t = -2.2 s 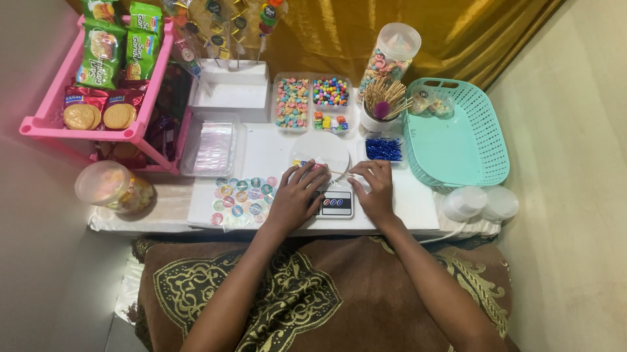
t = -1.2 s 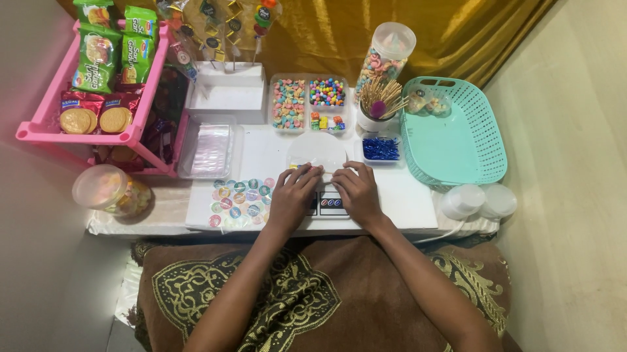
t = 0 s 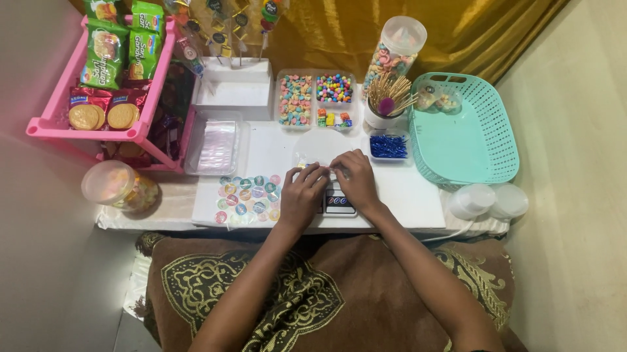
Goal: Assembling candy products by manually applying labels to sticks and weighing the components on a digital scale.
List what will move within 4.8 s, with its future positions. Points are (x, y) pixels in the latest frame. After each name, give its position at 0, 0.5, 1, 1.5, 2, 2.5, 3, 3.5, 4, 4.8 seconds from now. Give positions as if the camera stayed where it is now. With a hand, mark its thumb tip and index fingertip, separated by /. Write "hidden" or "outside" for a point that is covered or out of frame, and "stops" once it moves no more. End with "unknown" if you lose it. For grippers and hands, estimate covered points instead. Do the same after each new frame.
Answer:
colorful candy stick in clear wrapper: (317, 169) (317, 169) (316, 170) (324, 178) (325, 179) (324, 177) (322, 177) (321, 172) (317, 169) (320, 179)
left hand: (325, 181)/(330, 175) (326, 180)/(331, 173) (327, 178)/(330, 172) (328, 179)/(330, 169) (330, 177)/(331, 172) (330, 177)/(329, 172) (328, 174)/(328, 171) (323, 179)/(321, 178) (315, 173)/(309, 175) (329, 180)/(327, 176)

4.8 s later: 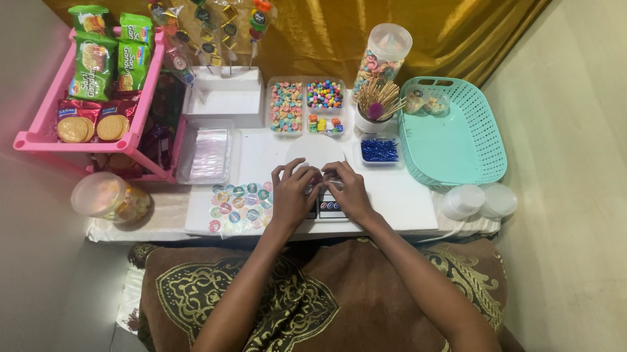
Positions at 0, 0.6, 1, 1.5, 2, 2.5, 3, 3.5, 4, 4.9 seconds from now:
colorful candy stick in clear wrapper: (312, 184) (312, 186) (313, 185) (316, 186) (311, 185) (311, 180) (309, 174) (313, 170) (321, 168) (326, 163)
left hand: (321, 185)/(320, 180) (321, 184)/(321, 180) (320, 184)/(319, 178) (318, 187)/(322, 180) (326, 191)/(322, 182) (318, 183)/(310, 168) (314, 181)/(289, 164) (328, 186)/(321, 183) (339, 188)/(342, 185) (324, 184)/(331, 184)
right hand: (325, 184)/(321, 170) (325, 184)/(323, 181) (325, 184)/(320, 182) (328, 184)/(325, 183) (326, 186)/(327, 189) (329, 184)/(329, 186) (332, 183)/(330, 184) (332, 183)/(329, 184) (336, 182)/(333, 185) (331, 187)/(328, 183)

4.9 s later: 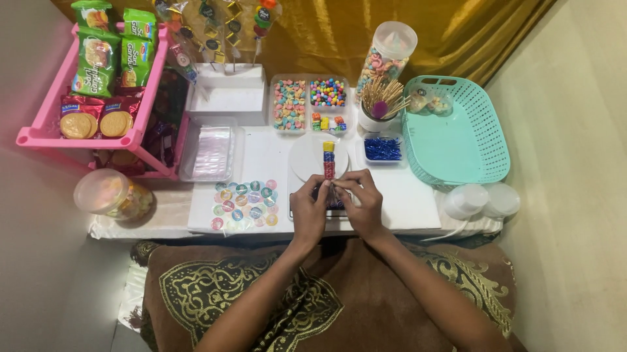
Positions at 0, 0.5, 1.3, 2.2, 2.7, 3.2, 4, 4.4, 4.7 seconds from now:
colorful candy stick in clear wrapper: (329, 162) (351, 170) (356, 172) (349, 176) (348, 174) (354, 189) (338, 185) (326, 172) (329, 175)
left hand: (327, 183)/(335, 183) (340, 189)/(345, 189) (343, 195)/(344, 194) (338, 193)/(341, 196) (333, 192)/(336, 190) (334, 199)/(337, 198) (320, 195)/(321, 197) (307, 185)/(310, 186) (310, 186)/(313, 186)
right hand: (335, 187)/(331, 182) (338, 189)/(340, 183) (343, 195)/(347, 196) (349, 188)/(338, 180) (360, 172)/(359, 168) (354, 180)/(354, 176) (379, 159)/(379, 160) (389, 154)/(381, 149) (390, 148)/(381, 148)

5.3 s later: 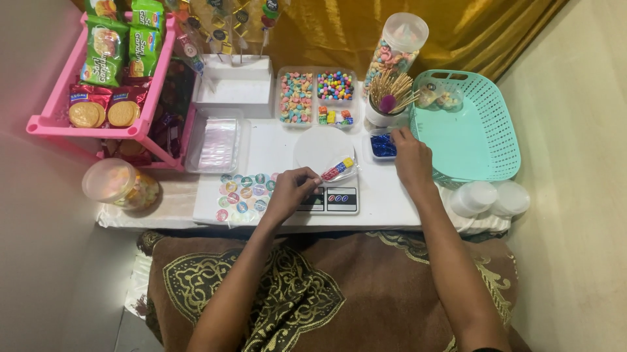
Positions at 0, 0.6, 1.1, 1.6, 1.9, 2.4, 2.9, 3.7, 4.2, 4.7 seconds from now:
colorful candy stick in clear wrapper: (337, 170) (337, 168) (338, 171) (337, 168) (337, 159) (345, 160) stops
blue twist tie: hidden hidden (400, 143) (383, 149) (342, 176) (333, 178) stops
left hand: (318, 181)/(322, 182) (319, 181)/(322, 181) (319, 182)/(323, 183) (318, 180)/(322, 181) (322, 176)/(326, 176) (329, 178)/(326, 175) stops
right hand: (401, 141)/(395, 143) (403, 139)/(395, 140) (402, 138)/(395, 139) (387, 148)/(379, 147) (349, 175)/(344, 174) (339, 179)/(337, 179) (344, 178)/(343, 178) stops

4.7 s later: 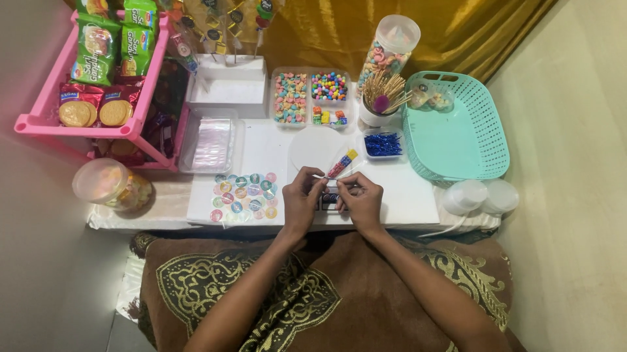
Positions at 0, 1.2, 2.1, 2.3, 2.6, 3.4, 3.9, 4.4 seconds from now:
colorful candy stick in clear wrapper: (341, 164) (342, 166) (351, 173) (358, 184) (363, 220) (333, 161) (351, 174) (370, 218)
blue twist tie: (330, 180) (331, 183) (348, 189) (349, 198) (351, 211) (328, 183) (342, 197) (354, 209)
left hand: (326, 179)/(324, 176) (329, 182)/(329, 176) (333, 187)/(334, 187) (337, 194)/(338, 194) (338, 217)/(341, 219) (322, 179)/(322, 179) (337, 188)/(336, 192) (345, 217)/(348, 219)
right hand: (339, 184)/(338, 183) (335, 186)/(334, 185) (346, 176)/(350, 192) (342, 190)/(344, 187) (353, 203)/(356, 205) (334, 181)/(332, 185) (345, 181)/(348, 186) (359, 203)/(356, 199)

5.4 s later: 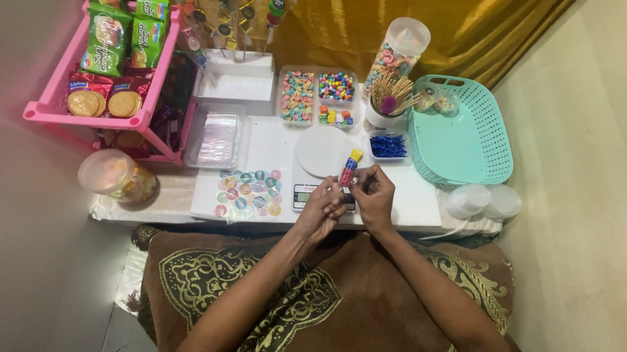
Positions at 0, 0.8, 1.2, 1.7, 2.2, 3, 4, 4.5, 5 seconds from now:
colorful candy stick in clear wrapper: (350, 169) (344, 169) (337, 171) (336, 172) (337, 170) (336, 172) (338, 169) (329, 171) (335, 166)
blue twist tie: (347, 190) (344, 188) (336, 192) (335, 191) (337, 190) (338, 191) (333, 188) (331, 189) (334, 183)
left hand: (338, 182)/(335, 181) (343, 183)/(338, 176) (336, 180)/(332, 173) (335, 183)/(332, 181) (336, 184)/(331, 186) (330, 186)/(325, 188) (331, 179)/(330, 172) (324, 175)/(319, 178) (322, 181)/(322, 166)
right hand: (346, 180)/(362, 184) (345, 180)/(346, 186) (342, 182)/(343, 189) (337, 185)/(341, 190) (340, 182)/(342, 188) (343, 181)/(341, 187) (333, 182)/(336, 184) (335, 183)/(337, 187) (336, 178)/(338, 179)

